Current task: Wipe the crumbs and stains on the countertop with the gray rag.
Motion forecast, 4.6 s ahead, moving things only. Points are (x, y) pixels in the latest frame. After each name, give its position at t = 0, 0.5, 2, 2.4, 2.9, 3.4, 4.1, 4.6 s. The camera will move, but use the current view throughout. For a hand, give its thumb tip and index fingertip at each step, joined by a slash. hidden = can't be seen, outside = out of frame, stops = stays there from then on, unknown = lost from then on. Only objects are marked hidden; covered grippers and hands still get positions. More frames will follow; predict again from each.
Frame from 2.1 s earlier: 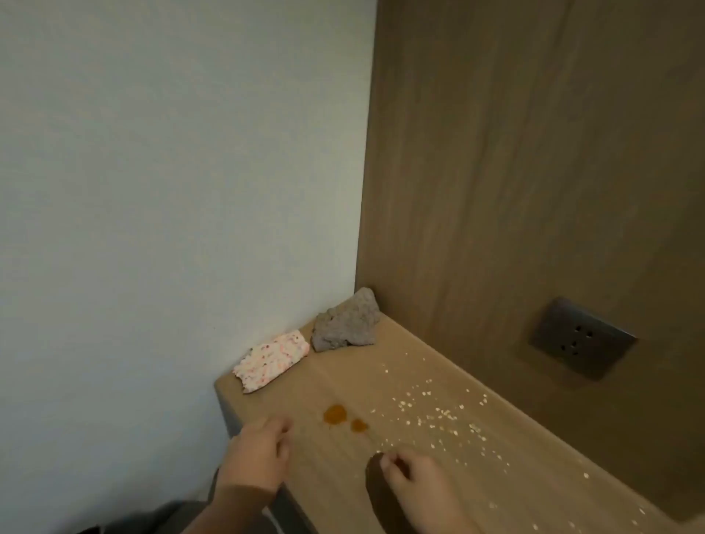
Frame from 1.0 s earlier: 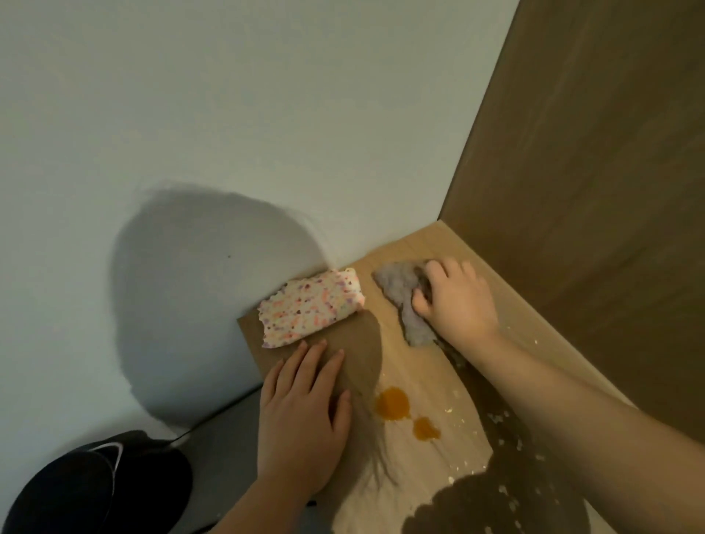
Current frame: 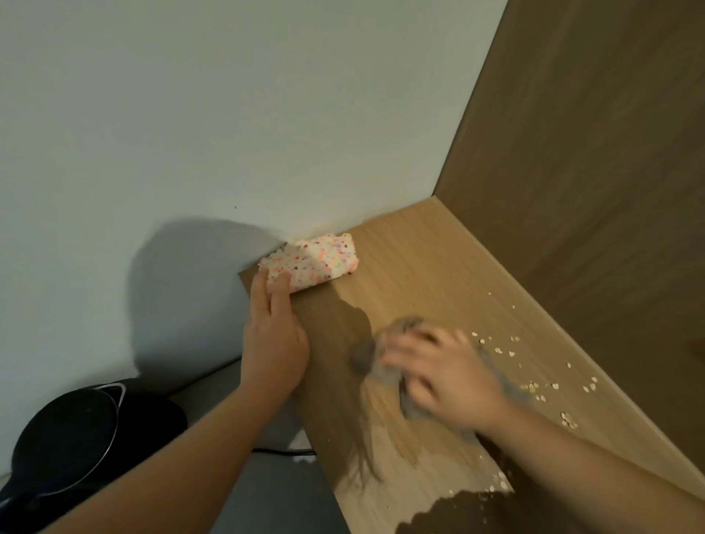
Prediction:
gray rag: (424, 369) (401, 412) (429, 521) outside outside (450, 492) (436, 378) (457, 385)
white cloth with colorful speckles: (310, 261) (341, 245) (398, 232) stops
left hand: (285, 315)/(282, 271) (325, 260)/(319, 249) (328, 388)/(322, 360) (349, 418)/(340, 365) (337, 419)/(341, 368) (349, 369)/(340, 336) (352, 364)/(338, 328) (350, 364)/(337, 327)
right hand: (406, 373)/(375, 356) (376, 428)/(347, 407) (391, 523)/(363, 484) outside/(390, 513) outside (416, 481)/(409, 435) (409, 345)/(417, 320) (424, 361)/(429, 337)

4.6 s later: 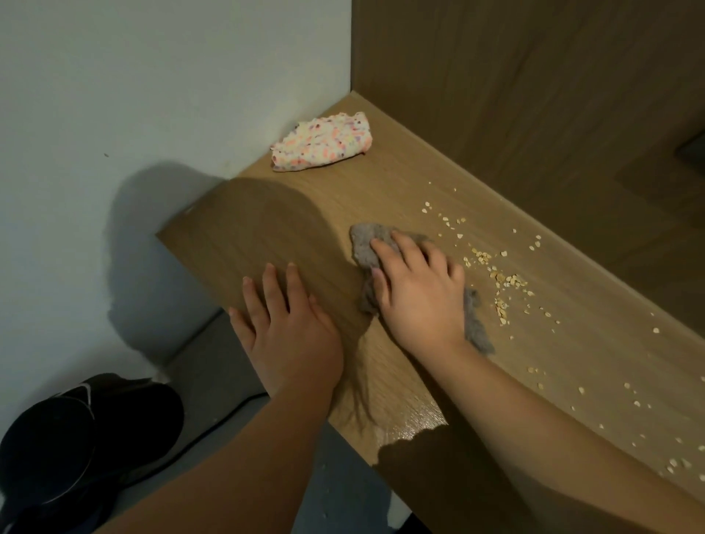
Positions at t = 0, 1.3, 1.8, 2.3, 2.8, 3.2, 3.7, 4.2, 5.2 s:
gray rag: (413, 281) (475, 215) (529, 242) (555, 293) (581, 372) (589, 375) (564, 409) (514, 390) (520, 438)
left hand: (304, 292)/(281, 261) (307, 293)/(282, 259) (311, 292)/(289, 261) (383, 307)/(347, 270) (381, 307)/(344, 272) (382, 308)/(345, 271) (382, 307)/(345, 271) (378, 306)/(345, 270) (385, 386)/(370, 332)
right hand: (377, 268)/(379, 244) (452, 210)/(441, 186) (495, 238)/(491, 203) (527, 288)/(512, 257) (555, 372)/(518, 343) (560, 367)/(538, 335) (534, 405)/(505, 381) (466, 398)/(444, 378) (483, 450)/(454, 431)

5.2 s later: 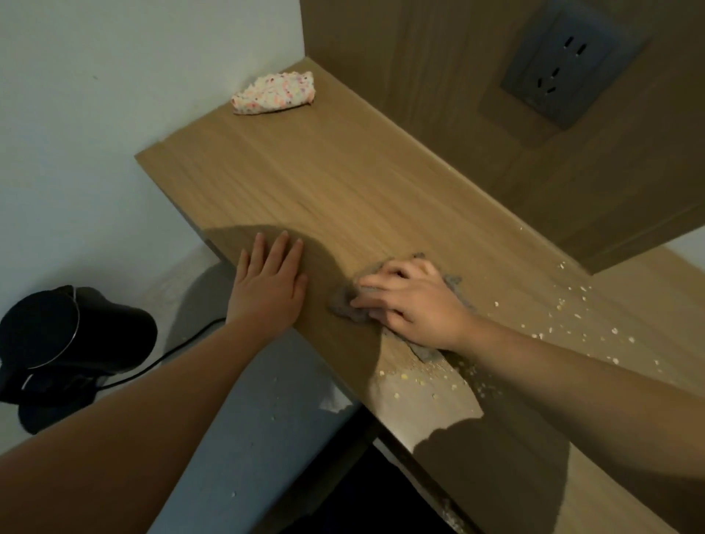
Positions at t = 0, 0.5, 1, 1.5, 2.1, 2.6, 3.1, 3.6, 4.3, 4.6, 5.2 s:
gray rag: (399, 302) (420, 340) (464, 385) (548, 309) (549, 281) (535, 264) (511, 292) (502, 269) (471, 218) (498, 253) (517, 379)
left hand: (304, 268)/(298, 232) (322, 316)/(322, 276) (359, 371)/(358, 346) (417, 305)/(392, 269) (416, 305)/(389, 265) (415, 303)/(388, 264) (416, 305)/(389, 265) (375, 300)/(358, 258) (369, 300)/(355, 261) (372, 301)/(357, 256) (387, 316)/(369, 276)
right hand: (369, 307)/(354, 301) (395, 338)/(374, 320) (438, 381)/(417, 362) (544, 268)/(528, 242) (540, 272)/(534, 240) (510, 243)/(505, 218) (496, 247)/(487, 231) (483, 239)/(479, 209) (448, 191)/(453, 166) (483, 226)/(468, 202) (493, 366)/(465, 348)

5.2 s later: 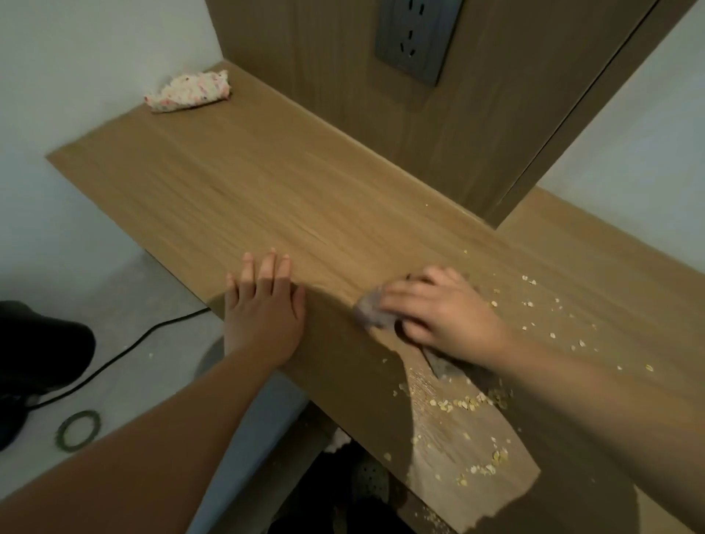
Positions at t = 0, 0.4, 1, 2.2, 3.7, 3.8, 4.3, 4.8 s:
gray rag: (421, 325) (447, 252) (456, 265) (399, 351) (428, 458) (457, 484) (456, 435) (453, 375)
left hand: (300, 283)/(282, 248) (300, 283)/(282, 253) (302, 284)/(281, 253) (296, 285)/(282, 252) (342, 322)/(349, 289) (346, 319)/(351, 288) (394, 303)/(402, 268) (392, 300)/(401, 265)
right hand: (398, 315)/(373, 302) (420, 220)/(411, 195) (422, 234)/(421, 214) (370, 357)/(351, 342) (383, 415)/(398, 391) (426, 427)/(441, 399) (443, 376)/(458, 345) (432, 328)/(441, 303)

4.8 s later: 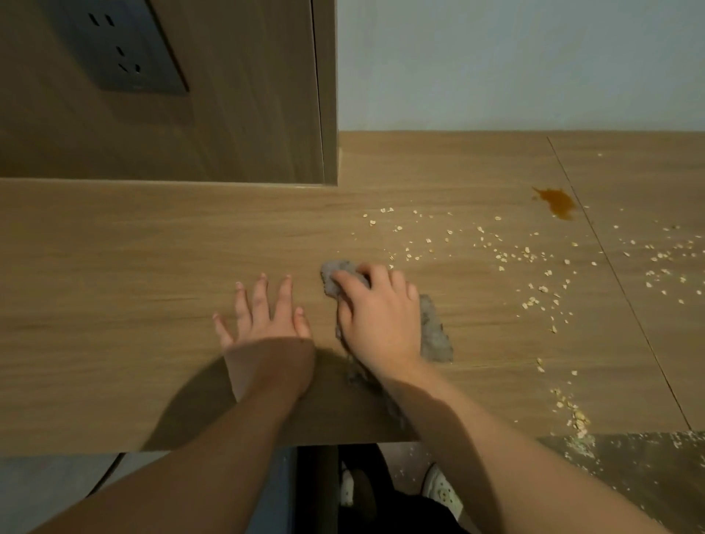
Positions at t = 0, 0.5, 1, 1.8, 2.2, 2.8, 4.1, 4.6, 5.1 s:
gray rag: (383, 325) (343, 280) (350, 239) (412, 238) (428, 257) (455, 333) (429, 416) (566, 419) (537, 394)
left hand: (293, 303)/(281, 268) (293, 304)/(282, 269) (297, 306)/(287, 283) (295, 307)/(286, 285) (291, 302)/(280, 265) (291, 302)/(282, 266) (308, 339)/(307, 299) (395, 353)/(358, 319) (411, 337)/(362, 311)
right hand: (342, 301)/(335, 276) (305, 258)/(295, 234) (319, 211)/(317, 186) (396, 204)/(399, 183) (393, 224)/(395, 199) (418, 294)/(424, 261) (396, 438)/(361, 425) (522, 392)/(510, 350) (486, 398)/(478, 358)

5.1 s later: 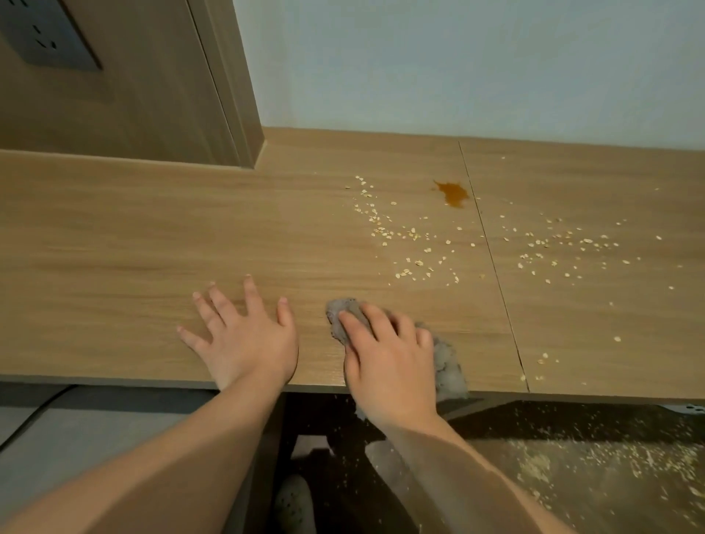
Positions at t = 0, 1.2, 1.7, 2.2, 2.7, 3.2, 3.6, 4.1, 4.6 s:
gray rag: (394, 355) (394, 295) (347, 312) (359, 275) (375, 233) (387, 185) (318, 169) (347, 223) (360, 237)
left hand: (281, 294)/(244, 271) (277, 292)/(247, 267) (280, 273)/(273, 240) (270, 228)/(261, 199) (263, 221)/(260, 197) (269, 235)/(263, 223) (272, 239)/(263, 226) (267, 227)/(262, 202) (269, 229)/(263, 202)
right hand: (346, 356)/(345, 319) (358, 258)/(355, 233) (303, 297)/(297, 272) (325, 253)/(326, 229) (353, 204)/(360, 187) (378, 155)/(390, 144) (300, 140)/(294, 129) (319, 215)/(308, 202) (331, 222)/(319, 209)

